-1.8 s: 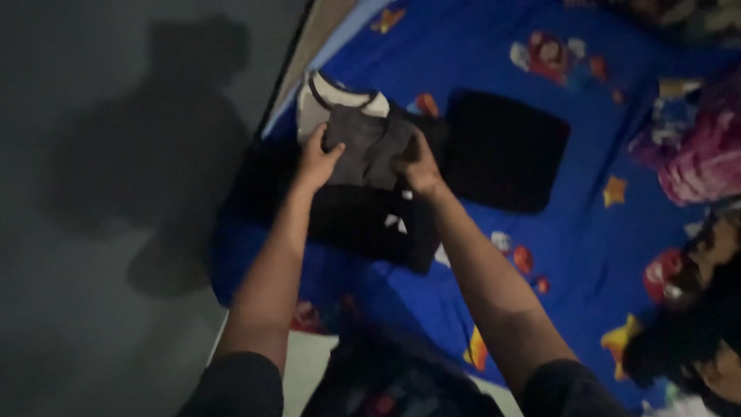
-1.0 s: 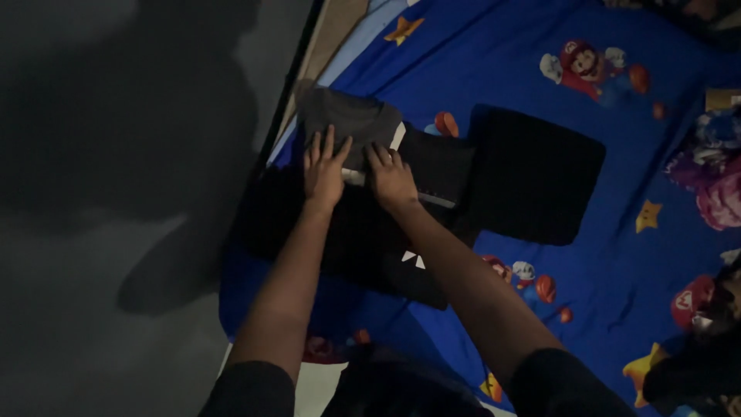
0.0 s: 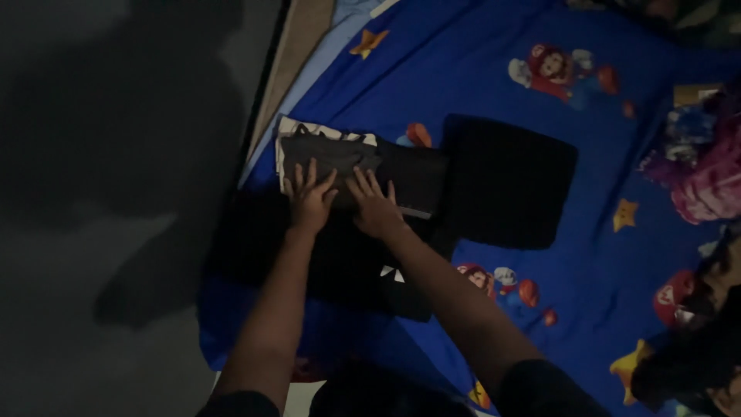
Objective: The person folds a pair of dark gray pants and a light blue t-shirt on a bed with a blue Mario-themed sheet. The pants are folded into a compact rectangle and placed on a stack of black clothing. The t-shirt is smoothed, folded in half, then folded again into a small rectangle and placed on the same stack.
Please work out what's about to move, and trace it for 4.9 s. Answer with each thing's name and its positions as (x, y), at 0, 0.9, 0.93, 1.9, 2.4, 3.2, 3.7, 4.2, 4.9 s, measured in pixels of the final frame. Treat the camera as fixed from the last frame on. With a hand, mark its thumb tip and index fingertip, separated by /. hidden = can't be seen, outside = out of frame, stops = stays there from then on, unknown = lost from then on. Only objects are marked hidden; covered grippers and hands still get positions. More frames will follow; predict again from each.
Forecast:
folded dark gray pants: (329, 162) (314, 144) stops
left hand: (335, 186)/(337, 167) (400, 301)/(420, 295) (407, 308)/(428, 303) outside outside outside/(593, 415) (626, 413)/(637, 406) outside/(647, 413) (654, 406)/(680, 392)
right hand: (357, 217)/(348, 176) (481, 339)/(486, 316) (484, 343)/(489, 320) outside outside outside outside outside outside

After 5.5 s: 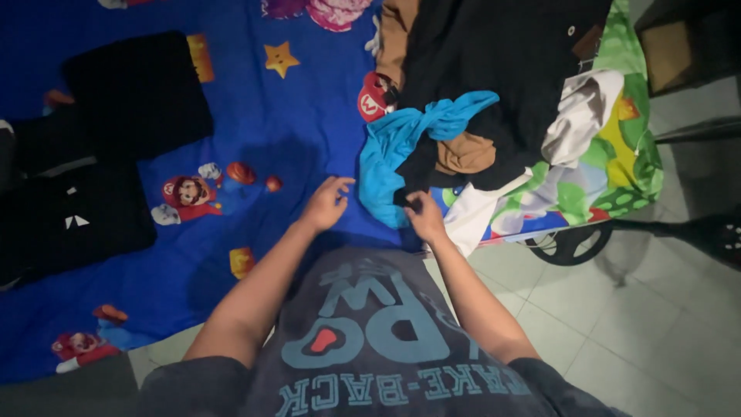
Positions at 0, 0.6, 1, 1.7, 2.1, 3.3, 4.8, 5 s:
light blue t-shirt: (399, 139) (392, 135) (382, 131) (367, 150) (319, 202) (295, 249) (271, 401) (263, 388)
left hand: (345, 199)/(354, 181) (344, 184)/(352, 157) (363, 179)/(339, 162) (311, 217)/(311, 214) (245, 274)/(240, 271) (239, 322)/(237, 318) outside outside
right hand: (405, 207)/(407, 199) (415, 228)/(413, 221) (416, 232)/(413, 226) (412, 228)/(407, 222) (330, 220)/(324, 216) (305, 230)/(303, 226) (284, 307)/(284, 308) (281, 303)/(283, 299)

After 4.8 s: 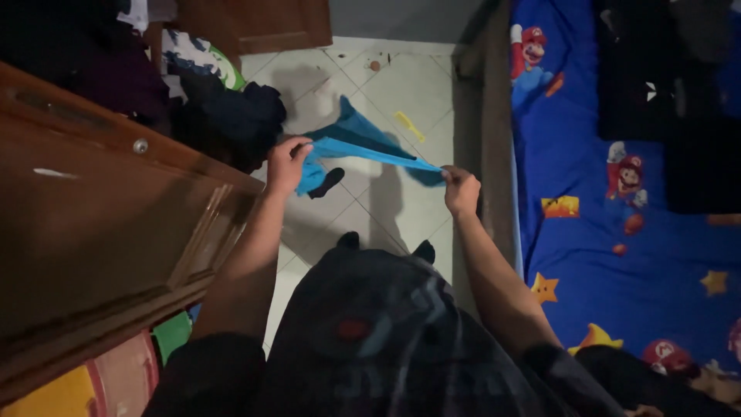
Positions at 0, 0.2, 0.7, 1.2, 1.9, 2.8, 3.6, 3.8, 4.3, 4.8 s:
light blue t-shirt: (365, 145) (378, 138) (401, 175) (421, 181) (580, 170) (600, 194) (622, 200) (628, 204) (623, 202) (618, 201)
left hand: (310, 141)/(312, 139) (318, 139)/(321, 134) (341, 129)/(348, 128) (385, 118)/(396, 121) (684, 13)/(699, 31) outside outside outside (719, 148)/(732, 151) (626, 160)/(637, 167)
right hand: (445, 169)/(442, 167) (452, 168)/(453, 168) (476, 176)/(478, 176) (494, 223)/(491, 217) outside (735, 278)/outside outside outside (698, 253)/(712, 266) (599, 246)/(621, 255)

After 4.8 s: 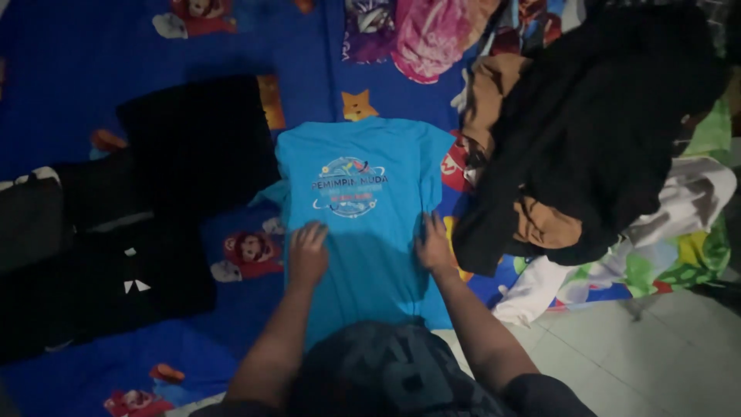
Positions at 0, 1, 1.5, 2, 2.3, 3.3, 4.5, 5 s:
light blue t-shirt: (365, 228) (373, 254) (377, 258) (384, 247) (386, 249) (389, 258) stops
left hand: (319, 243)/(326, 227) (311, 332)/(301, 324) (305, 356)/(291, 345) (342, 359)/(331, 349) (333, 367)/(328, 362) (327, 389)/(321, 380) (377, 300)/(373, 289) (373, 300)/(371, 295)
right hand: (415, 237)/(424, 210) (469, 299)/(470, 296) (492, 297)/(492, 295) (475, 325)/(479, 320) (485, 338)/(486, 337) (492, 350)/(493, 349) (466, 197)/(465, 180) (456, 195)/(452, 176)

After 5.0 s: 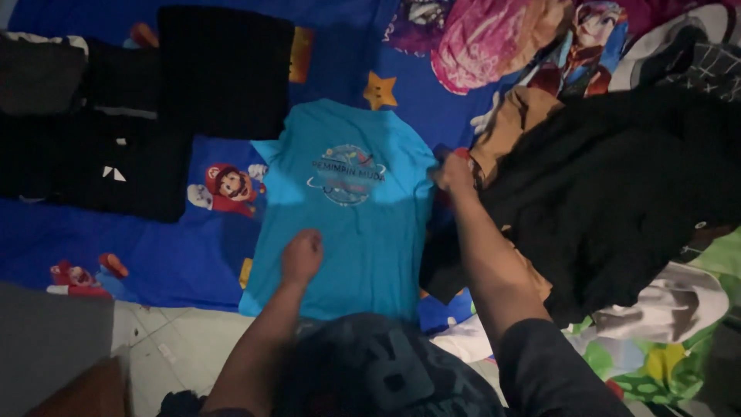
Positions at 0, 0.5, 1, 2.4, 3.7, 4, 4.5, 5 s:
light blue t-shirt: (345, 212) (341, 214) (340, 213) (362, 221) (343, 218) (346, 217) (346, 214) (345, 210)
left hand: (318, 245)/(318, 240) (336, 238)/(337, 232) (367, 196)/(372, 188) (405, 122)/(401, 123) (380, 146)/(377, 142) (374, 142)/(368, 135) (377, 198)/(389, 155) (372, 203)/(378, 169)
right hand: (432, 173)/(435, 155) (438, 153)/(448, 142) (456, 160)/(463, 151) (478, 190)/(481, 180) (400, 226)/(398, 216) (402, 227)/(395, 212) (415, 236)/(408, 210) (416, 297)/(426, 254)

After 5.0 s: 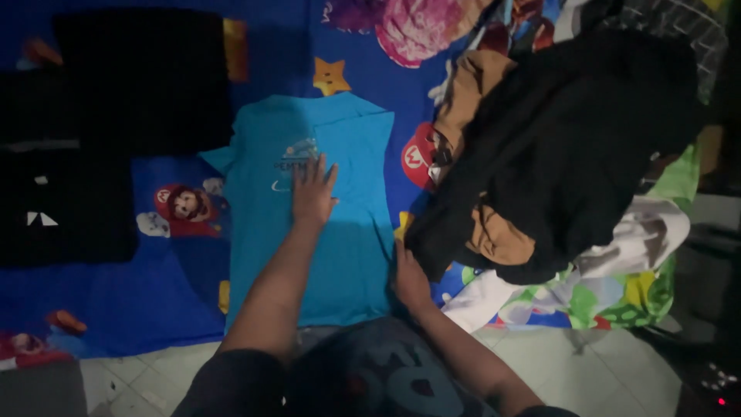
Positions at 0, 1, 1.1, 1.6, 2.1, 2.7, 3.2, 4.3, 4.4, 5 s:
light blue t-shirt: (310, 212) (328, 209) (331, 208) (346, 203) (344, 194) (333, 223) (327, 227) (325, 236) (326, 237) (333, 224)
left hand: (336, 201)/(335, 166) (317, 284)/(326, 260) (316, 289)/(325, 263) (309, 299)/(320, 273) (309, 302)/(319, 275) (333, 218)/(331, 207) (345, 176)/(339, 155) (319, 176)/(307, 140) (318, 172)/(302, 136) (326, 188)/(320, 167)
right hand: (396, 286)/(398, 242) (412, 318)/(419, 302) (413, 317)/(420, 302) (415, 322)/(419, 315) (411, 320)/(414, 311) (405, 303)/(409, 294) (388, 308)/(397, 301) (394, 344)/(394, 328) (392, 343)/(391, 331) (378, 344)/(391, 344)

